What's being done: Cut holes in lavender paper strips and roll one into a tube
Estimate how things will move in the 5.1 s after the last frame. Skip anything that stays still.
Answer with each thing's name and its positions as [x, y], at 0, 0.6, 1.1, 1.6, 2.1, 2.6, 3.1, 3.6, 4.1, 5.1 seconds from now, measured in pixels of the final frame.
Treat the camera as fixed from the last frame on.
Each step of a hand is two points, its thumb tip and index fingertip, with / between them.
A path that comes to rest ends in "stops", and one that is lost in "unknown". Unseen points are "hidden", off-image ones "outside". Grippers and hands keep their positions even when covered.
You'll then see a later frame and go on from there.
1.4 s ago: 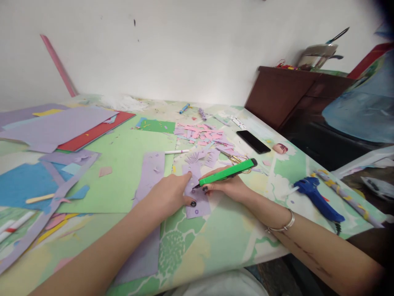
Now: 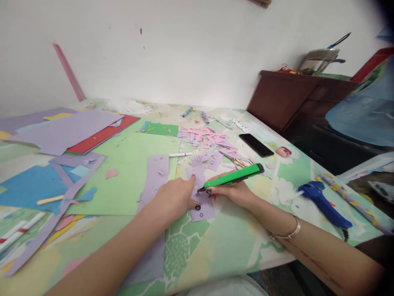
green utility knife: [231, 178] [231, 177] [250, 165] [236, 174] [245, 194] [241, 204] [229, 208] [225, 210] [244, 198] [240, 202]
short lavender paper strip with holes: [200, 195] [200, 196] [201, 194] [203, 178] [212, 170] [207, 165] [205, 166] [205, 167] [211, 163] [198, 200]
left hand: [195, 204]/[194, 180] [196, 203]/[194, 181] [194, 184]/[189, 171] [194, 157]/[187, 158] [213, 176]/[212, 171] [209, 177]/[209, 170] [206, 177]/[205, 170] [207, 178]/[205, 171] [210, 175]/[207, 167] unknown
right hand: [207, 189]/[209, 190] [208, 189]/[210, 192] [224, 164]/[225, 177] [218, 171]/[215, 165] [220, 178]/[227, 172] [219, 183]/[222, 180] [214, 187]/[216, 185] [213, 188]/[215, 186] [221, 179]/[223, 178] [230, 190]/[222, 194]

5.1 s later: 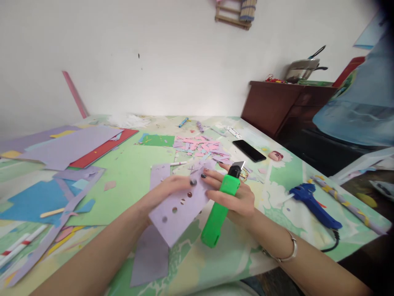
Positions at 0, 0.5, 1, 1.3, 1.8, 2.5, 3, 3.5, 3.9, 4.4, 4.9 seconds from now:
green utility knife: [222, 206] [228, 208] [230, 210] [225, 208] [239, 186] [231, 196] [232, 202] [233, 209] [234, 208] [227, 198] [231, 201]
short lavender paper strip with holes: [183, 206] [192, 205] [197, 200] [189, 213] [194, 229] [195, 225] [196, 224] [195, 226] [195, 225] [196, 222] [196, 218]
right hand: [213, 195]/[206, 199] [220, 193]/[213, 195] [222, 195]/[213, 198] [216, 195]/[209, 197] [222, 182]/[205, 179] [203, 209]/[200, 204] [202, 211]/[195, 207] [203, 214]/[192, 211] [203, 214]/[194, 211] [199, 212]/[191, 209] [203, 214]/[193, 209]

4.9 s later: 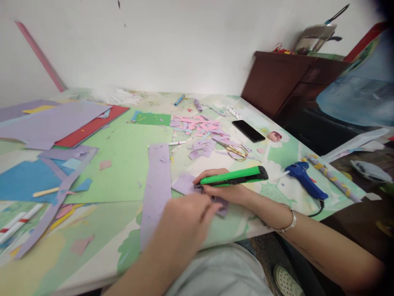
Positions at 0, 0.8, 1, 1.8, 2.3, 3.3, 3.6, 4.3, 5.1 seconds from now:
left hand: [214, 203]/[210, 211] [186, 179]/[192, 175] [187, 177]/[189, 178] [185, 178]/[188, 180] [185, 185]/[184, 188] [188, 184]/[188, 187] [191, 183]/[185, 189] [192, 183]/[186, 187] [192, 177]/[184, 184]

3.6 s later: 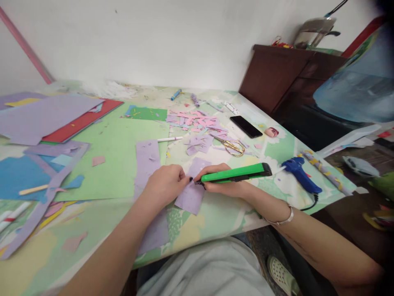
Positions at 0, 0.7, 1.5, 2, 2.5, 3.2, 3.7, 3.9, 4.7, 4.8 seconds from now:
green utility knife: [235, 174] [236, 175] [237, 174] [239, 175] [239, 177] [240, 179] [241, 177] [241, 178] stops
left hand: [188, 178]/[182, 185] [189, 179]/[183, 182] [189, 172]/[182, 180] [187, 174]/[180, 182] [187, 175]/[179, 183] [183, 171]/[180, 167] [181, 172]/[179, 165] [181, 173]/[180, 161] [181, 176]/[171, 180] [181, 176]/[171, 181]

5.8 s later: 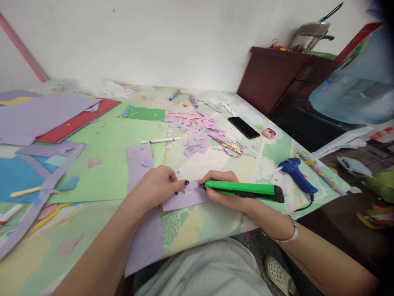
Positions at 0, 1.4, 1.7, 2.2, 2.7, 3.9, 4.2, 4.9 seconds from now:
green utility knife: [243, 189] [257, 198] [225, 180] [226, 171] [223, 176] [232, 168] [232, 170] [231, 174]
short lavender paper strip with holes: [189, 194] [189, 162] [174, 151] [183, 150] [182, 154] [189, 150] [188, 153] [186, 147]
left hand: [184, 184]/[175, 191] [176, 161]/[184, 161] [150, 141]/[166, 150] [181, 160]/[178, 156] [181, 162]/[184, 151] [187, 156]/[185, 149] [189, 157]/[187, 148] [173, 143]/[184, 150]
right hand: [209, 191]/[200, 186] [218, 165]/[223, 154] [197, 157]/[200, 150] [192, 167]/[200, 156] [190, 175]/[194, 159] [197, 163]/[198, 154] unknown

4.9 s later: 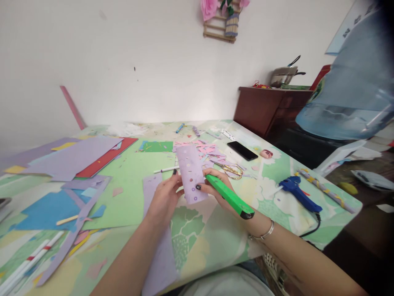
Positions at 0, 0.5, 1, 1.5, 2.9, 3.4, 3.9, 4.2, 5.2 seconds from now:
green utility knife: [228, 195] [228, 198] [228, 198] [228, 199] [200, 213] stops
short lavender paper strip with holes: [191, 175] [190, 178] [190, 178] [190, 174] [190, 192] [185, 185] [182, 184] stops
gold scissors: [229, 169] [229, 169] [229, 169] [229, 169] [225, 168] [225, 169] [198, 182] stops
left hand: [181, 172]/[189, 177] [183, 172]/[197, 170] [178, 173]/[185, 173] [191, 183]/[191, 180] [177, 183]/[186, 177] [188, 181]/[181, 170] [183, 178]/[174, 167] stops
right hand: [199, 187]/[203, 179] [198, 192]/[198, 183] [197, 191]/[199, 184] [198, 187]/[200, 183] [232, 171]/[231, 171] [227, 176]/[228, 171] [204, 191]/[201, 179] [206, 186]/[202, 178] [204, 187]/[201, 179]

